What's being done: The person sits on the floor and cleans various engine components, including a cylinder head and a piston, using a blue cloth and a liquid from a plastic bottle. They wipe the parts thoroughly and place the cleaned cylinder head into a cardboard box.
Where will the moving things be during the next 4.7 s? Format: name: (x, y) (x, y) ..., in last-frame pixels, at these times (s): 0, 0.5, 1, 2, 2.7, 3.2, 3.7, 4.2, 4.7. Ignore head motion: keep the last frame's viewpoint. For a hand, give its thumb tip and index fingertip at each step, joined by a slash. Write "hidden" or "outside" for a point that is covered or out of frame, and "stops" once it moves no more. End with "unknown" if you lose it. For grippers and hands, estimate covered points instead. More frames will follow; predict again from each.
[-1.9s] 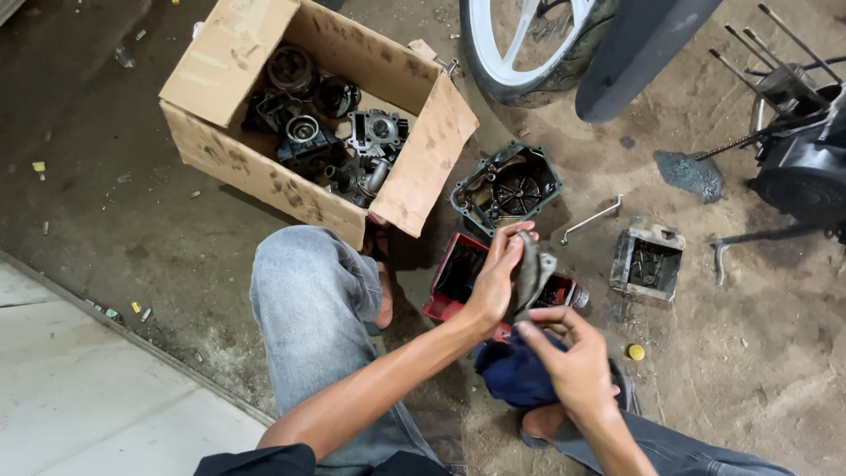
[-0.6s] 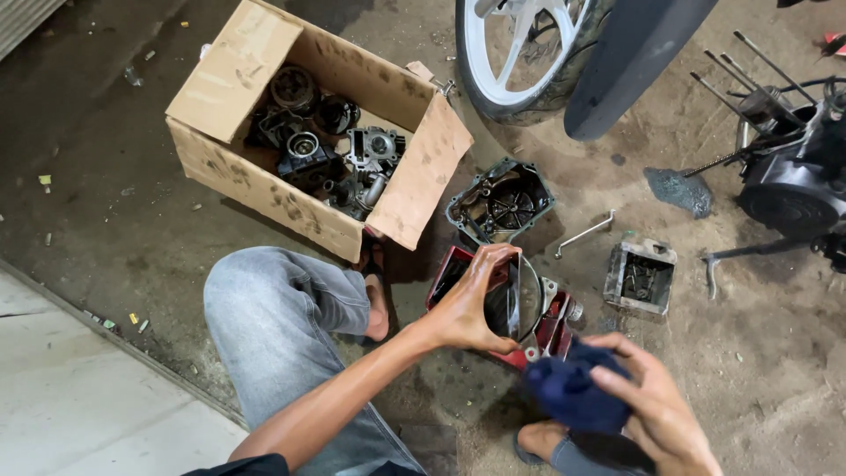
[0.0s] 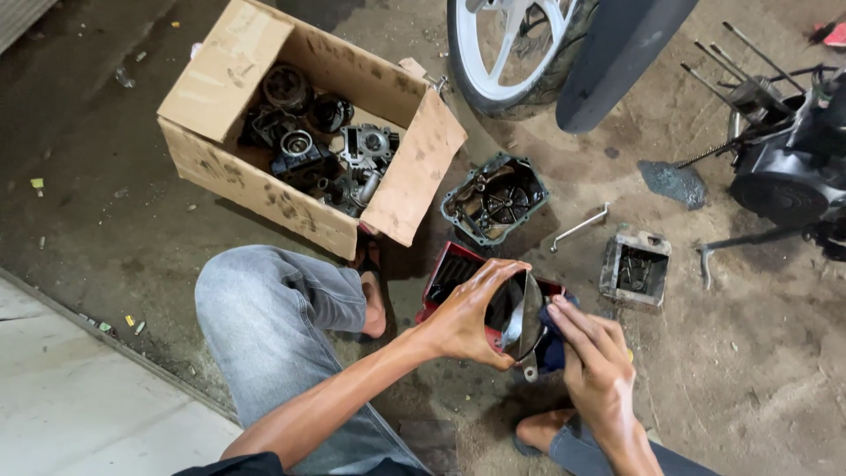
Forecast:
round metal engine cover: (520, 317) (522, 314) (521, 293) (520, 295) (524, 294) (527, 294) (522, 289) stops
dark blue cloth: (558, 336) (557, 331) (546, 360) (544, 360) (541, 370) (543, 371) (539, 370) (535, 363) (553, 352)
left hand: (512, 355)/(527, 266) (512, 357)/(528, 265) (515, 332)/(519, 242) (513, 337)/(519, 252) (520, 334)/(521, 247) (524, 335)/(521, 243) (519, 323)/(516, 238) (519, 325)/(514, 240) (519, 323)/(513, 233)
right hand: (564, 338)/(550, 311) (584, 323)/(562, 296) (563, 344)/(567, 313) (550, 372)/(534, 343) (541, 339)/(558, 340) (556, 320)/(560, 319) (548, 331)/(539, 332) (535, 337)/(536, 337) (570, 316)/(563, 314)

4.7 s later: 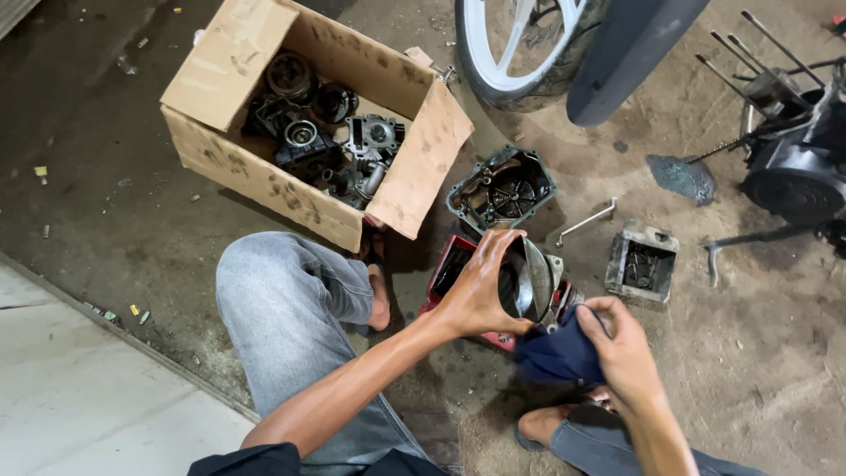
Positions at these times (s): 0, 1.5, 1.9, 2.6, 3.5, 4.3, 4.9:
round metal engine cover: (530, 282) (534, 334) (531, 334) (532, 334) (532, 327) (533, 320) (537, 296)
dark blue cloth: (562, 352) (589, 358) (576, 338) (574, 340) (573, 347) (565, 365) (565, 360)
left hand: (529, 322)/(525, 232) (507, 371)/(558, 291) (508, 371)/(557, 290) (508, 375)/(552, 288) (513, 368)/(554, 289) (512, 357)/(550, 280) (525, 337)/(546, 249)
right hand: (580, 316)/(573, 314) (581, 330)/(586, 307) (567, 319)/(566, 302) (556, 317)/(558, 309) (559, 325)/(560, 315) (545, 338)/(547, 327) (548, 342)/(547, 326)

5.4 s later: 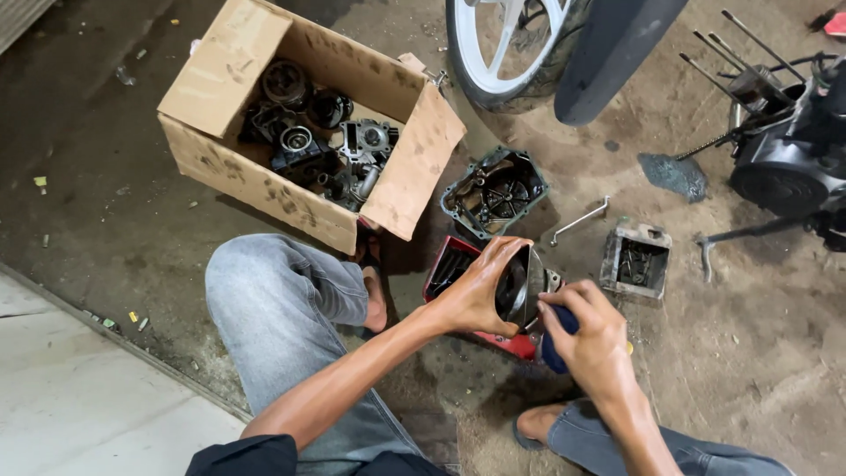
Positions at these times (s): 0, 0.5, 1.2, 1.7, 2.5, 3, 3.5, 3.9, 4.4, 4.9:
dark blue cloth: (558, 337) (586, 320) (565, 334) (590, 319) (577, 333) (582, 316) (578, 324) (588, 312) (536, 342) (588, 332)
left hand: (514, 327)/(530, 242) (521, 330)/(533, 242) (523, 333)/(538, 246) (527, 340)/(541, 246) (524, 340)/(544, 251) (522, 336)/(540, 245) (522, 341)/(542, 251) (524, 336)/(540, 245) (521, 323)/(528, 232) (523, 334)/(538, 242)
right hand: (541, 313)/(543, 304) (578, 295)/(589, 281) (559, 302)/(570, 300) (602, 289)/(610, 275) (565, 302)/(570, 298) (588, 277)/(588, 280) (567, 292)/(575, 285) (577, 290)/(586, 280) (551, 311)/(545, 279) (571, 309)/(577, 287)

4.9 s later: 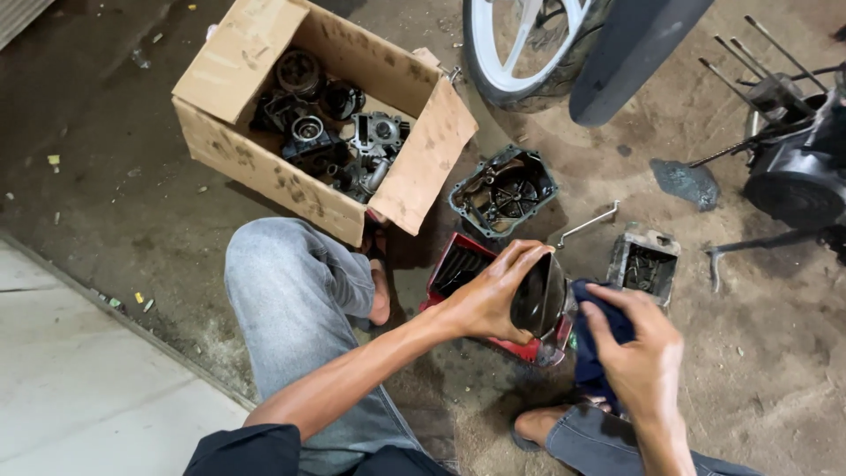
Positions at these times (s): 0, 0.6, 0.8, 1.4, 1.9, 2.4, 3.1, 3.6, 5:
round metal engine cover: (539, 296) (532, 302) (533, 305) (530, 291) (538, 308) (533, 300) (529, 279) stops
dark blue cloth: (596, 337) (562, 328) (564, 310) (560, 351) (576, 330) (561, 331) (561, 352) (551, 358) (529, 371)
left hand: (530, 336)/(549, 244) (524, 344)/(550, 255) (526, 346)/(549, 254) (520, 333)/(542, 245) (531, 349)/(557, 257) (524, 345)/(554, 257) (521, 323)/(533, 235) (524, 320)/(541, 231) (533, 329)/(536, 227)
right hand: (580, 313)/(587, 292) (559, 310)/(559, 291) (558, 305)/(558, 285) (549, 337)/(548, 318) (565, 311)/(567, 294) (551, 311)/(555, 298) (544, 337)/(546, 326) (539, 327)/(550, 321) (545, 329)/(535, 330)

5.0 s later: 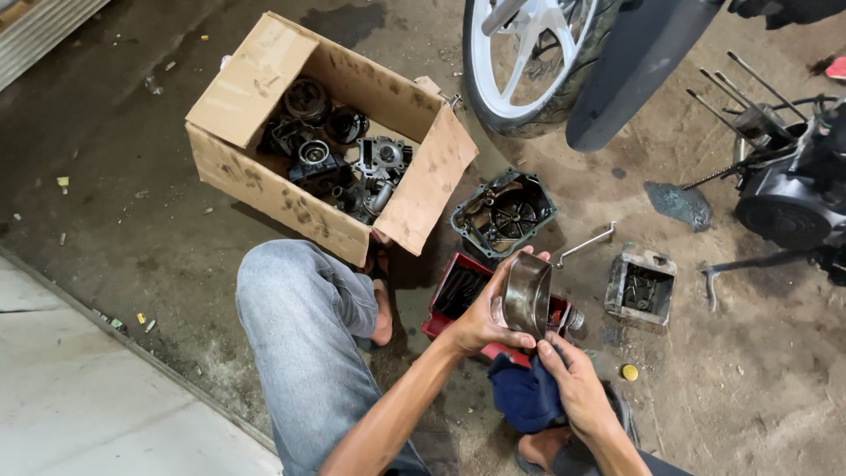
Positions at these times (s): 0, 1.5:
dark blue cloth: (526, 391) (586, 381)
left hand: (530, 350)/(532, 249) (508, 284)/(533, 287)
right hand: (542, 349)/(532, 350) (580, 350)/(583, 317)

